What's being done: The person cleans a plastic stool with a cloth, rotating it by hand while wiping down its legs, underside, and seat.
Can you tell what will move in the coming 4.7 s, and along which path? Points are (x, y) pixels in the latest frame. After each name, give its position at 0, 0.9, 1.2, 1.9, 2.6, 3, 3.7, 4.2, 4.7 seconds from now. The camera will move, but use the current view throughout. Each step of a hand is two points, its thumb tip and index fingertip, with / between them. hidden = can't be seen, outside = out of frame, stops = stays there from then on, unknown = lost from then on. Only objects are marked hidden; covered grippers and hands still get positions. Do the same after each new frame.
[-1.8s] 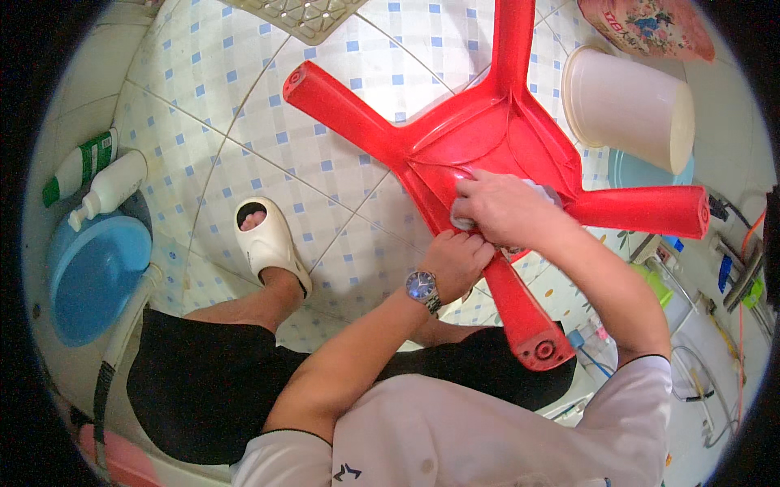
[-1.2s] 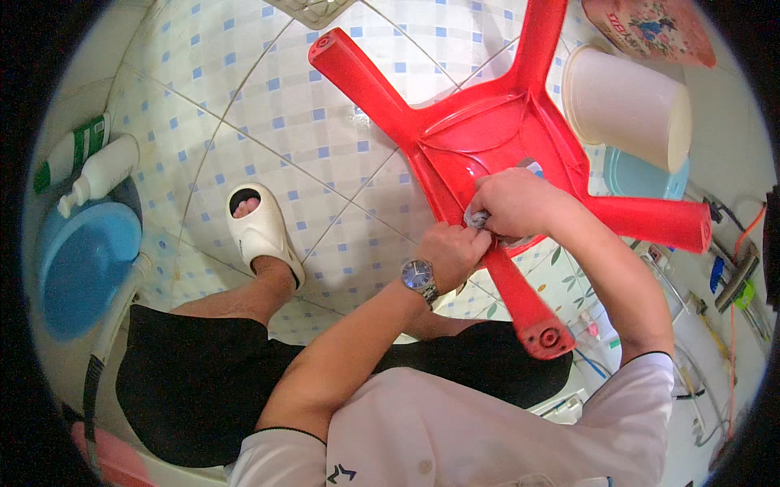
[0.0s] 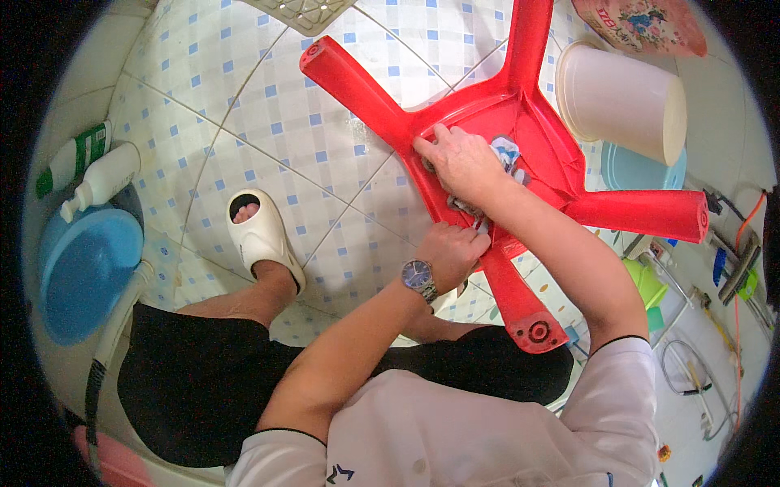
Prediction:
red plastic chair: (518, 136) (483, 182) (517, 144) (519, 141) (523, 145) (516, 137) (502, 151) stops
grey cleaning cloth: (500, 161) (476, 145) (439, 165) (436, 167) (475, 127) (452, 140) (365, 127) (365, 121) (348, 116)
left hand: (476, 250)/(476, 244) (479, 253)/(484, 239) (476, 256)/(480, 245) (474, 260)/(478, 251) (487, 259)/(511, 223) (481, 261)/(510, 228) (476, 259)/(502, 233) (469, 248)/(498, 231) (474, 250)/(493, 232)
right hand: (440, 165)/(434, 156) (473, 125)/(476, 117) (440, 147)/(439, 142) (444, 152)/(439, 146) (421, 151)/(419, 146) (434, 171)/(427, 169) (367, 118)/(369, 110) (363, 106)/(364, 95) (352, 117)/(351, 101)

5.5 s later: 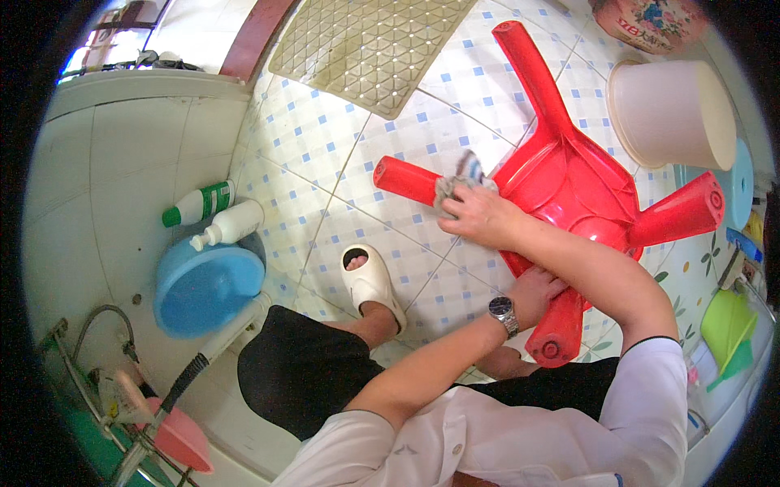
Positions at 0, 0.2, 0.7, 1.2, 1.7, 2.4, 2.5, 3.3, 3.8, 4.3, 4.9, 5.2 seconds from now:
red plastic chair: (567, 201) (569, 199) (570, 191) (567, 196) (543, 191) (606, 233) stops
grey cleaning cloth: (461, 185) (486, 182) (441, 202) (419, 197) (582, 222) (641, 299) (640, 307) (536, 358) (482, 304) (472, 275) (491, 245) (500, 290)
left hand: (557, 291)/(575, 271) (555, 292)/(575, 271) (552, 291)/(573, 274) (555, 286)/(566, 275) (568, 292)/(579, 253) (538, 339)/(566, 315) (552, 359)/(585, 331) (511, 343)/(519, 320) (475, 328)/(467, 321) (448, 291)/(457, 265) (442, 278)/(442, 246) (498, 308)/(506, 277)
right hand: (459, 225)/(443, 219) (484, 230)/(475, 225) (435, 186)/(431, 175) (421, 203)/(415, 191) (590, 214)/(586, 197) (667, 310)/(669, 279) (658, 321)/(663, 284) (539, 352)/(537, 337) (487, 329)/(499, 314) (484, 352)/(485, 322) (491, 341)/(490, 313) (484, 362)/(481, 338)

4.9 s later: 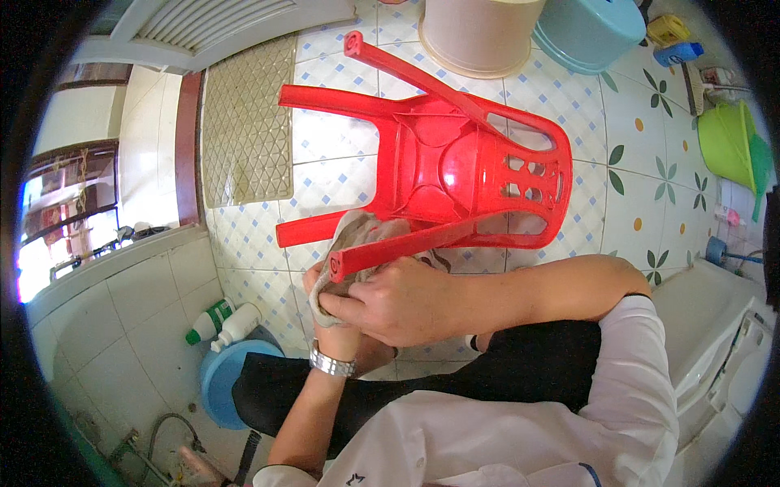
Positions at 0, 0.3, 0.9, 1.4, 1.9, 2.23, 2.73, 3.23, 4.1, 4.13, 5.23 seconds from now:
red plastic chair: (441, 164) (441, 164) (460, 165) (478, 186) (456, 188) (426, 166) (427, 162) (439, 165) (425, 178) (425, 178) (405, 206)
grey cleaning cloth: (353, 241) (344, 270) (371, 192) (457, 155) (434, 159) (394, 129) (412, 101) (408, 101) (388, 141) (386, 140) (370, 135)
left hand: (356, 285)/(343, 262) (371, 284)/(366, 258) (376, 222)/(379, 214) (461, 156)/(442, 157) (436, 141)/(416, 144) (388, 107)/(399, 115) (416, 97)/(417, 88) (418, 101)/(412, 91) (403, 158)/(406, 139) (405, 158)/(407, 140) (384, 154)/(396, 139)
right hand: (364, 311)/(341, 289) (353, 328)/(326, 308) (532, 177)/(531, 162) (495, 142)/(499, 152) (479, 139)/(491, 158) (460, 117)/(481, 137) (452, 106)/(479, 128) (464, 115)/(488, 142) (448, 144)/(475, 160) (449, 146)/(476, 162) (437, 149)/(464, 169)

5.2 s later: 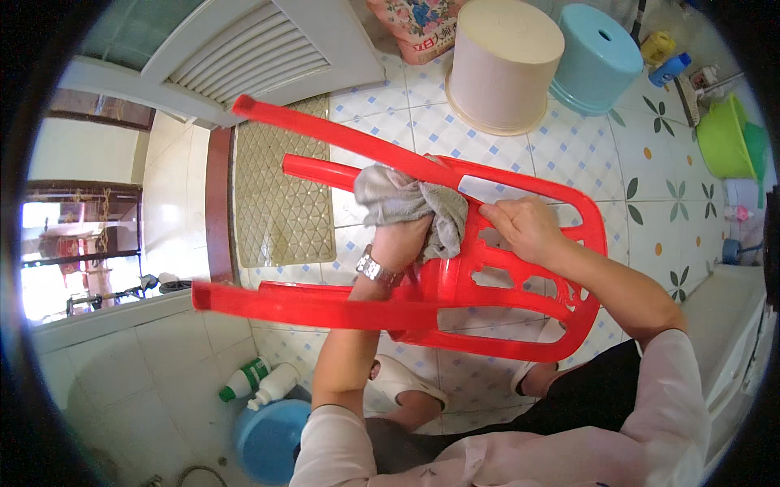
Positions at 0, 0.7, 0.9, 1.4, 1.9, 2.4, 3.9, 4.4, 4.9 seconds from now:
red plastic chair: (451, 268) (472, 279) (475, 260) (461, 236) (423, 252) (442, 251) (461, 241) (424, 257) (430, 263)
grey cleaning cloth: (412, 201) (443, 239) (422, 251) (339, 219) (442, 206) (389, 199) (437, 279) (331, 221) (326, 237)
left hand: (428, 219)/(436, 204) (427, 257)/(434, 241) (375, 261)/(388, 247) (314, 217)/(380, 177) (357, 220)/(389, 209) (293, 221)/(324, 192) (419, 316)/(420, 297) (340, 265)/(336, 255) (314, 274)/(310, 253)
right hand: (482, 212)/(505, 228) (495, 219)/(506, 245) (507, 212)/(515, 238) (501, 188)/(497, 214) (481, 188)/(485, 206) (483, 202)/(491, 216) (476, 204)/(493, 225) (463, 209)/(464, 207) (469, 218)/(473, 219)

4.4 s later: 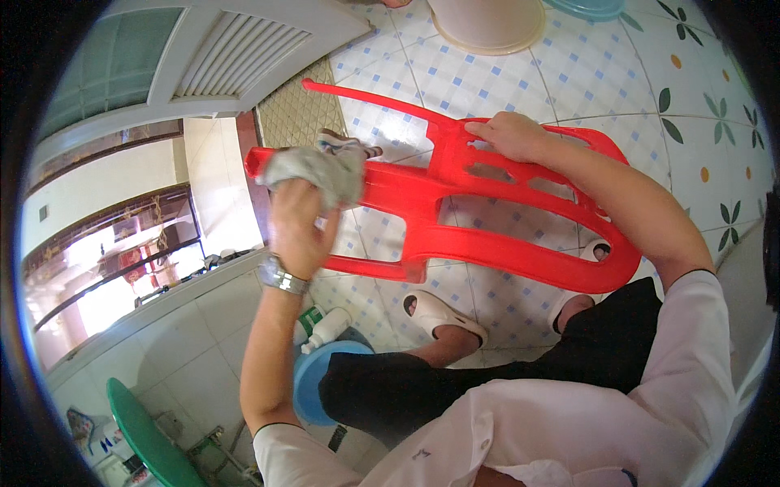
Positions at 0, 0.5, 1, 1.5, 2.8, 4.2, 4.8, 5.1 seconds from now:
grey cleaning cloth: (319, 170) (325, 185) (337, 176) (261, 150) (287, 168) (278, 232) (272, 202) (289, 209)
left hand: (335, 206)/(328, 199) (320, 218)/(312, 201) (353, 213)/(341, 192) (260, 165)/(244, 158) (260, 188)/(260, 165) (234, 239)/(238, 223) (256, 184)/(272, 181) (256, 204)/(274, 181)
right hand: (468, 135)/(476, 134) (475, 144)/(487, 144) (482, 136)/(485, 131) (475, 131)/(497, 143) (475, 141)/(478, 136) (475, 133)/(506, 151) (478, 135)/(496, 148) (485, 139)/(496, 146)

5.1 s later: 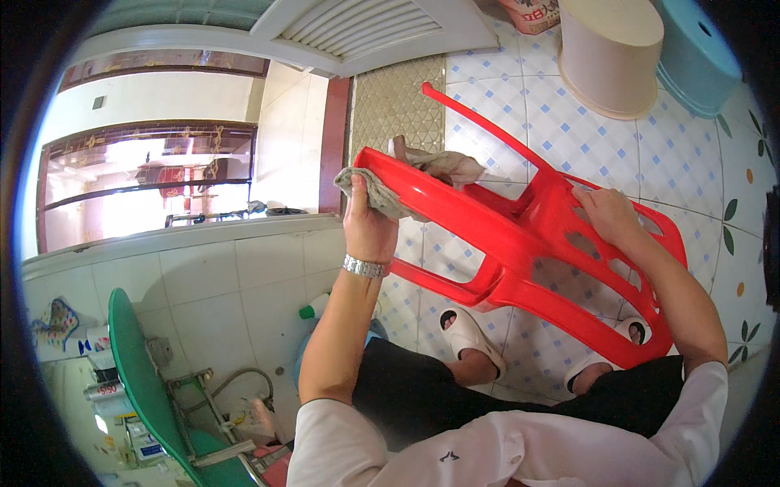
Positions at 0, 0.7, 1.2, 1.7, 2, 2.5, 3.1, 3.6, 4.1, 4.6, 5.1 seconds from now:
red plastic chair: (526, 234) (527, 225) (522, 235) (516, 243) (524, 239) (555, 190) (576, 189) (568, 186) (572, 184) (568, 166) (565, 157)
grey cleaning cloth: (380, 192) (371, 233) (367, 181) (333, 204) (325, 236) (356, 254) (297, 245) (459, 336) (499, 287) (548, 253) (583, 222)
left hand: (350, 175)/(372, 159) (327, 233)/(326, 210) (372, 190)/(353, 160) (317, 195)/(316, 187) (308, 228)/(307, 220) (332, 257)/(330, 244) (254, 262)/(253, 241) (448, 376)/(468, 317) (593, 361)/(590, 330) (572, 267)/(567, 243) (570, 168)/(561, 175)
right hand: (577, 193)/(581, 202) (573, 184)/(591, 208) (551, 192)/(571, 210) (551, 196)/(572, 213) (561, 197)/(577, 216) (606, 178)/(630, 190) (605, 189)/(632, 192) (599, 185)/(622, 189) (608, 178)/(628, 182) (596, 165)/(616, 166) (598, 166)/(614, 167)

